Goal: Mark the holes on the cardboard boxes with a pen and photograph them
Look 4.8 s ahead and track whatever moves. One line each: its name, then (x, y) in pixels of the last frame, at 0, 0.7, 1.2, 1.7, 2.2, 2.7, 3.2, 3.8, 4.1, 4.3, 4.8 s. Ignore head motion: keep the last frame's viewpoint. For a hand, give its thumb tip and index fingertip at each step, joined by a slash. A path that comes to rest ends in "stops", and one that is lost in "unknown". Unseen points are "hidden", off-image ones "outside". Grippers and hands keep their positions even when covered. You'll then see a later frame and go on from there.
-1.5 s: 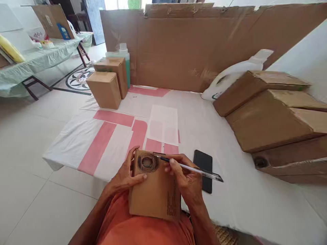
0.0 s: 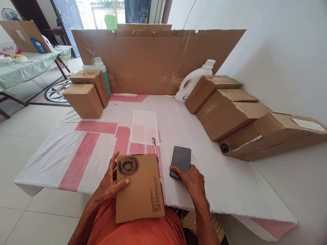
flat cardboard box with printed text: (139, 188) (129, 195) (156, 175) (154, 173) (154, 171) (154, 170) (154, 170) (137, 186) (140, 185) (139, 186) (139, 181)
black smartphone: (180, 162) (149, 182) (132, 189) (132, 192) (136, 192) (135, 191) (134, 192) (166, 173) (178, 166) stops
left hand: (129, 177)/(118, 153) (134, 180)/(123, 150) (130, 178)/(121, 152) (129, 177)/(120, 152) (128, 178)/(119, 153) (129, 178)/(119, 153) (128, 178)/(118, 153) (127, 177)/(117, 154) (127, 176)/(118, 153) (127, 175)/(117, 153) (121, 169)/(116, 155)
right hand: (172, 165)/(183, 167) (155, 182)/(141, 184) (142, 178)/(119, 189) (142, 180)/(121, 188) (145, 177)/(126, 188) (144, 179)/(126, 188) (144, 179)/(124, 189) (180, 165)/(156, 168) (184, 160)/(173, 166) (182, 159)/(190, 172) (181, 167)/(181, 165)

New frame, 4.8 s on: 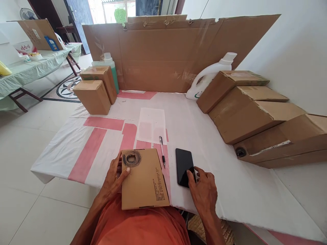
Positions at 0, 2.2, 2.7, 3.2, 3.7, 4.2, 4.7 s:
flat cardboard box with printed text: (145, 178) (86, 107) stops
narrow cardboard box with white label: (284, 142) (284, 142) (305, 141) (255, 132) (129, 123) (126, 136) (130, 144)
right hand: (190, 169)/(190, 166) (130, 121)/(132, 114) outside/(306, 158) (266, 154)/(248, 145) (150, 144)/(150, 133) (141, 151)/(140, 141) (146, 148)/(142, 143)

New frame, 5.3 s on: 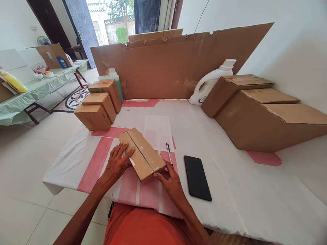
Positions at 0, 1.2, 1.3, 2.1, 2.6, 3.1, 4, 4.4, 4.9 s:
clear pen with black grip: (169, 154) (169, 154) (169, 154) (169, 154) (169, 154) (185, 167) (190, 149) (169, 141) (165, 161)
narrow cardboard box with white label: (142, 154) (152, 190) (151, 193) (156, 198) (147, 194) (143, 196) (146, 195) (149, 195) (150, 196)
left hand: (129, 161)/(134, 149) (152, 167)/(140, 145) (149, 168)/(139, 147) (144, 154)/(144, 147) (146, 170)/(142, 148) (149, 172)/(144, 148) (149, 171)/(144, 148) (141, 166)/(136, 146) (143, 166)/(138, 146)
right hand: (154, 171)/(157, 160) (148, 151)/(148, 138) unknown

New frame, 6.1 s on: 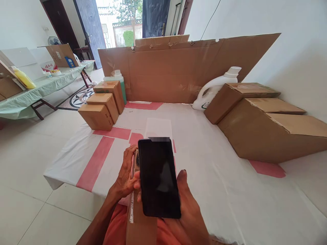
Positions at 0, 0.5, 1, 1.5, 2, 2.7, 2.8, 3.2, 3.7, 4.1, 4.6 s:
black smartphone: (159, 178) (147, 186) (150, 183) (200, 187) (202, 190) (201, 186) stops
narrow cardboard box with white label: (141, 221) (139, 211) (138, 203) (136, 196) (136, 191) (129, 186) (124, 193) (127, 160) (137, 145) (100, 131) (88, 121)
right hand: (177, 168)/(145, 174) (156, 170)/(135, 181) (163, 168)/(135, 176) (205, 176)/(197, 182) (208, 188)/(208, 190) (147, 214)/(141, 180) (145, 212)/(140, 176) (156, 167)/(138, 153) (132, 175)/(147, 152) (109, 145)/(113, 130) (102, 134)/(102, 127)

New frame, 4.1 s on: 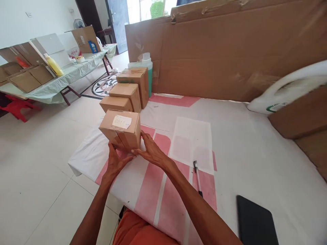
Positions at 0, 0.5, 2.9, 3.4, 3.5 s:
narrow cardboard box with white label: (122, 130) (106, 114) (109, 118) stops
wide cardboard box with torn corner hole: (314, 150) (314, 150) outside (172, 136) (167, 138)
left hand: (135, 154)/(119, 141) (121, 135)/(109, 130) outside (166, 147)/(156, 122) (161, 150)/(152, 125)
right hand: (131, 150)/(136, 130) (123, 133)/(123, 123) outside (198, 155)/(195, 140) (193, 158)/(192, 143)

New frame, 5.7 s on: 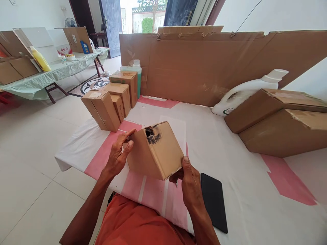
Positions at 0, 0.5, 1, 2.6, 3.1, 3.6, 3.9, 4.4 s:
clear pen with black grip: (177, 177) (177, 177) (177, 177) (237, 218) (242, 219) (277, 205) (193, 147) (180, 167)
wide cardboard box with torn corner hole: (155, 151) (161, 174) (142, 197) hidden (173, 204) (176, 204) (163, 198) (166, 200)
left hand: (132, 141)/(136, 130) (157, 167)/(154, 143) (135, 162)/(134, 152) unknown
right hand: (185, 157)/(174, 173) (161, 163)/(178, 147) (138, 163)/(152, 150) (187, 188)/(177, 183) (183, 191)/(178, 190) (219, 168)/(209, 169) (191, 160)/(191, 164) (187, 181)/(193, 182)

